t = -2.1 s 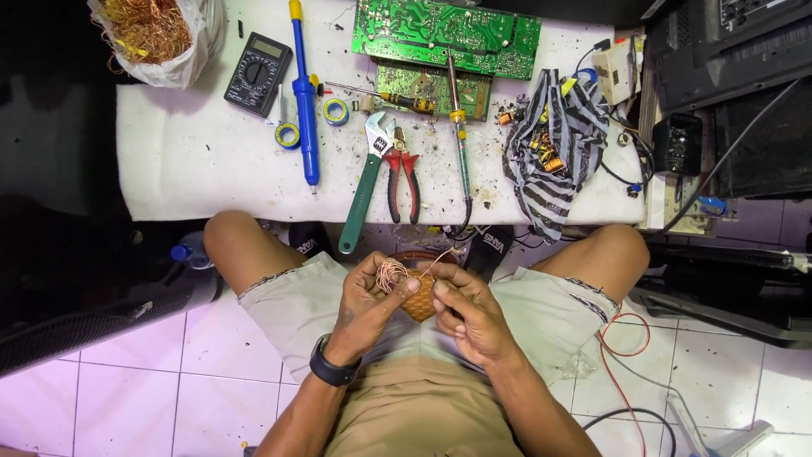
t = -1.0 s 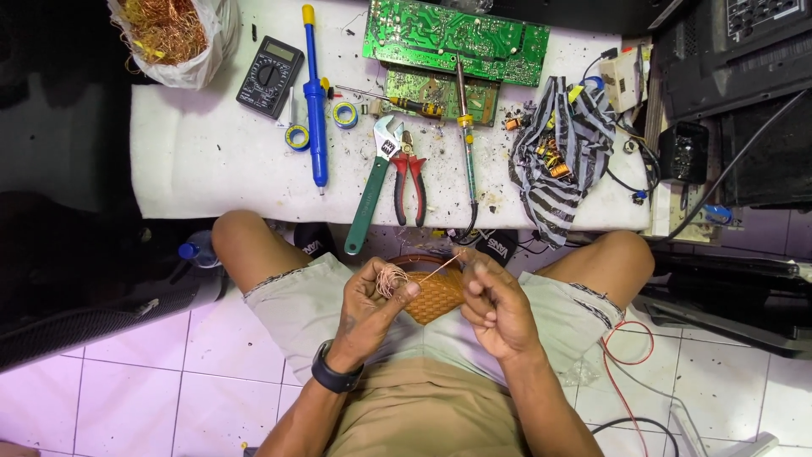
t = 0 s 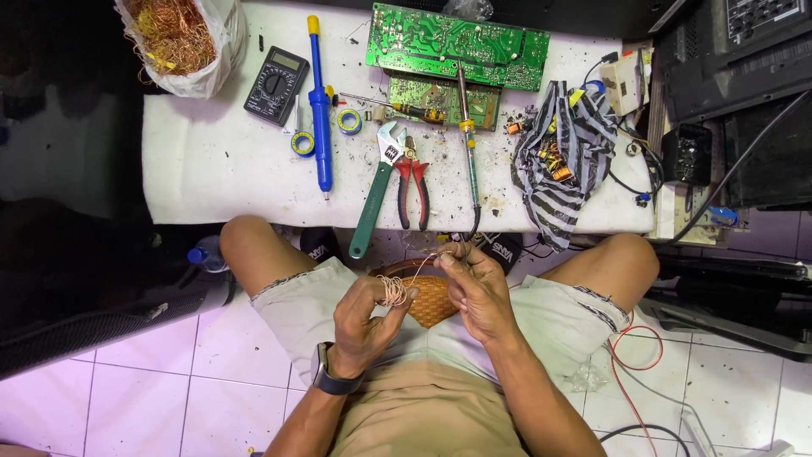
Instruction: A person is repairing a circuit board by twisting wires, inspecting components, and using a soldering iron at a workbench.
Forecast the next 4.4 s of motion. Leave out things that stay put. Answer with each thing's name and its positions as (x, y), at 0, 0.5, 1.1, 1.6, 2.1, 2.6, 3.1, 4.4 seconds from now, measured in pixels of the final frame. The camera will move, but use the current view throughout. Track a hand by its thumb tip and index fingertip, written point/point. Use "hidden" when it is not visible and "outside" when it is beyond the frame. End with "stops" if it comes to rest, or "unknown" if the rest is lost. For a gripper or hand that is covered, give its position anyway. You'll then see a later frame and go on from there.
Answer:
small copper wire bundle: (393, 291) (358, 258) (346, 251) (361, 254) (364, 251) (386, 289) (405, 294) (377, 269)
flat gray metal blade: hidden (425, 290) (496, 207) (503, 194) (510, 182) stops
left hand: (413, 293)/(398, 300) (381, 254)/(363, 265) (366, 238)/(352, 248) (376, 245)/(367, 250) (381, 246)/(372, 250) (414, 284)/(404, 287) (421, 302)/(413, 299) (364, 253)/(373, 254)
right hand: (446, 257)/(443, 253) (416, 296)/(417, 301) (494, 222)/(495, 210) (493, 191)/(517, 170) (414, 287)/(421, 262) (453, 261)/(460, 238) (488, 222)/(497, 210) (406, 262)/(412, 225)

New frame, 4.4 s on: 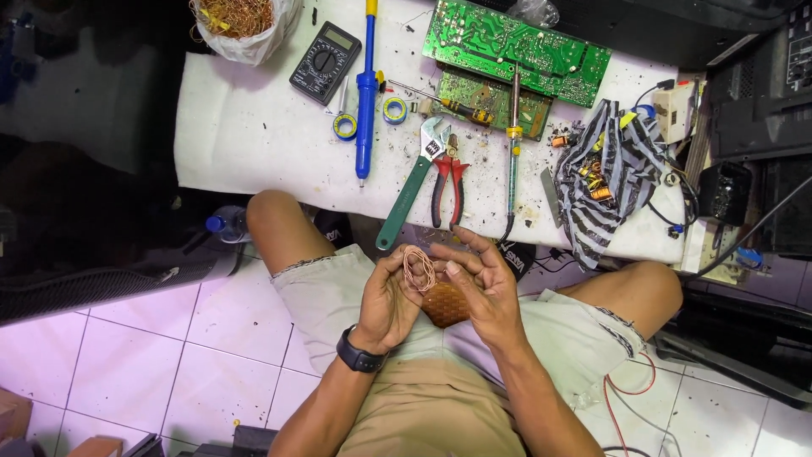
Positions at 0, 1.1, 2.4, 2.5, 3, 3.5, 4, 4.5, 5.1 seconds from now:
small copper wire bundle: (417, 268) (428, 276) (424, 262) (425, 263) (426, 261) (435, 266) (430, 274) (443, 264) (447, 249)
left hand: (406, 249)/(415, 252) (405, 257)/(428, 260) (417, 262)/(424, 253) (418, 264)/(425, 255) (419, 262)/(426, 254) (417, 262)/(439, 254) (424, 278)/(435, 267) (430, 275)/(408, 244) (437, 256)/(448, 228)
right hand: (451, 265)/(458, 228) (450, 273)/(438, 249) (447, 305)/(450, 291) (453, 296)/(450, 292) (462, 285)/(449, 286) (448, 284)/(450, 249) (437, 292)/(438, 253) (447, 273)/(454, 244) (447, 265)/(454, 247)

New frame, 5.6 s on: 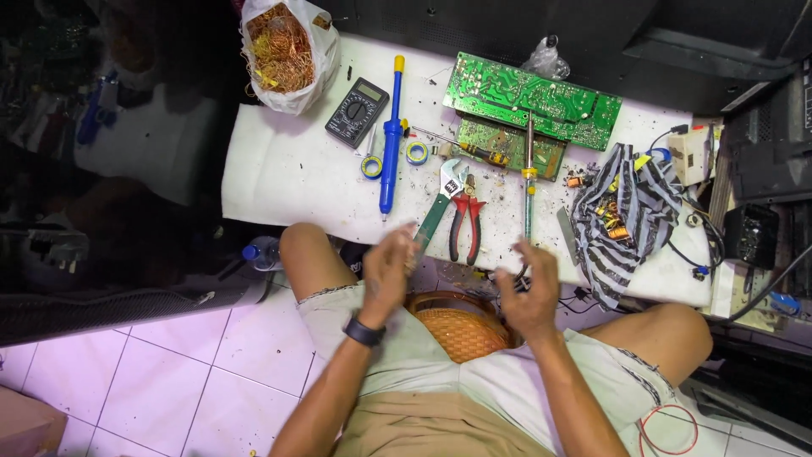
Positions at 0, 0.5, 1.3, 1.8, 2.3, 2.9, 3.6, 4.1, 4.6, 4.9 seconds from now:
small copper wire bundle: (409, 251) (278, 46) (289, 45) (295, 44) hidden hidden hidden hidden hidden hidden
white plastic bag of copper scrap: (289, 57) (289, 57) (289, 57) (294, 40) (295, 19) (303, 27) (290, 23) (268, 12) (286, 36) (271, 26)
left hand: (403, 231)/(421, 232) (278, 44)/(260, 30) (306, 40)/(297, 37) (286, 90)/(284, 87) (255, 12)/(257, 5) outside outside outside outside outside
right hand: (502, 266)/(518, 239) (532, 236)/(550, 219) (522, 238)/(537, 221) stops

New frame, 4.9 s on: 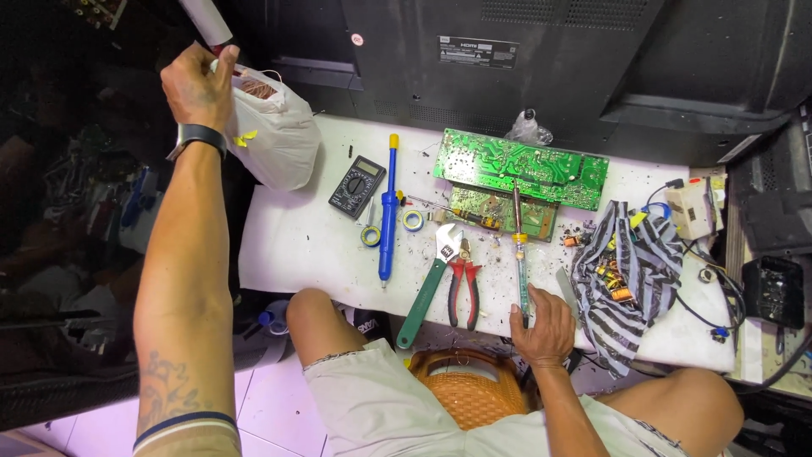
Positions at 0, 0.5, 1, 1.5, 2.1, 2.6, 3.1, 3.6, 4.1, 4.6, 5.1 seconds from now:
white plastic bag of copper scrap: (274, 129) (281, 131) (282, 142) stops
soldering iron: (520, 239) (520, 239) (520, 239) (520, 239) (520, 239) (520, 239) (528, 240) (548, 242) (540, 239) stops
left hand: (233, 45)/(216, 73) (240, 67)/(227, 88) (241, 84)/(222, 94) (378, 235)/(351, 214) (480, 383)/(474, 373) (477, 379)/(472, 371) (496, 334)/(496, 319) (479, 303)/(466, 261) (426, 266)/(425, 243) (400, 246)/(401, 241) (401, 234)/(397, 236)
right hand: (516, 306)/(531, 287) (516, 306)/(532, 286) (516, 306)/(529, 289) (515, 304)/(528, 287) (517, 310)/(537, 285) (516, 296)/(540, 278) (517, 286)/(531, 279) stops

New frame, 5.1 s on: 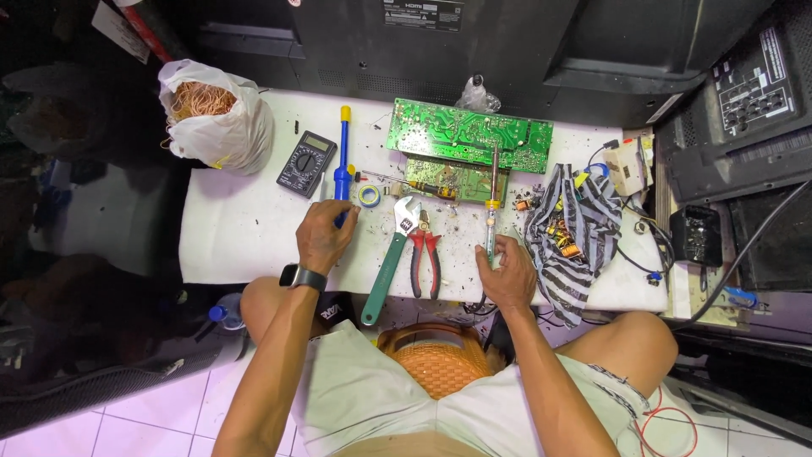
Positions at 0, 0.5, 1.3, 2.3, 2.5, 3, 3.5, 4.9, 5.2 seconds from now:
left hand: (356, 209)/(353, 211) (404, 203)/(403, 201) (505, 270)/(505, 258) (391, 267)/(389, 255) (364, 253)/(381, 243) (379, 274)/(396, 250) unknown
right hand: (479, 250)/(495, 243) (478, 252)/(494, 242) (478, 270)/(491, 241) (405, 242)/(403, 238) (393, 247)/(384, 247) (384, 255)/(386, 251) (376, 286)/(367, 245) (483, 256)/(496, 228) (492, 256)/(506, 232)

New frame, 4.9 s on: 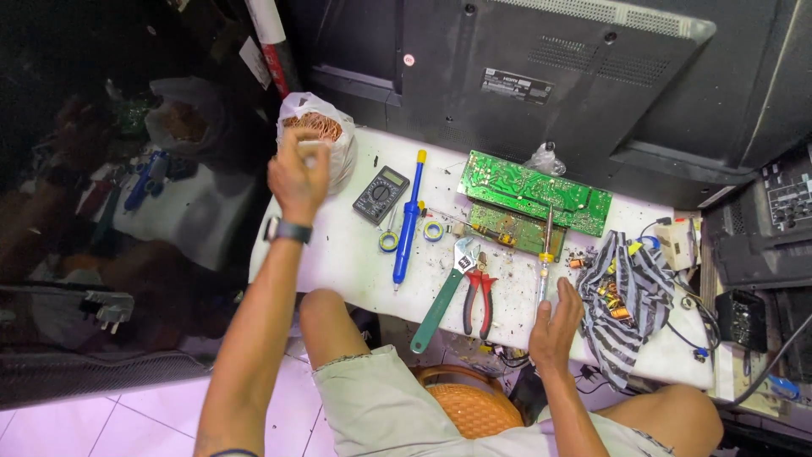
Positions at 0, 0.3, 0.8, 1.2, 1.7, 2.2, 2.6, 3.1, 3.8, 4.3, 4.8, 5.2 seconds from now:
soldering iron: (546, 258) (546, 258) (555, 257) (563, 259) (587, 253) (582, 255) (584, 255) (590, 267) stops
long green and brown circuit board: (534, 193) (534, 193) (534, 193) (534, 193) (534, 193) (534, 193) (539, 193) (565, 168) (532, 185) (524, 193) (537, 198) (532, 204)
yellow and black screwdriver: (483, 231) (483, 231) (483, 231) (483, 231) (481, 252) (476, 248) (478, 252) (478, 252) hidden hidden hidden hidden
left hand: (327, 144)/(317, 138) (324, 135)/(326, 123) (318, 127)/(323, 120) (418, 188)/(427, 174) (507, 268)/(500, 253) (512, 252)/(505, 246) (508, 216)/(516, 198) (523, 170)/(522, 168) (486, 203)/(496, 205) (486, 213)/(494, 214) (505, 221)/(512, 217) (498, 223)/(504, 220)
right hand: (547, 302)/(560, 279) (553, 303)/(566, 284) (537, 299)/(561, 284) (553, 301)/(567, 286) (573, 289)/(585, 279) (565, 288)/(574, 285) (569, 288)/(577, 286) (568, 291)/(575, 294) stops

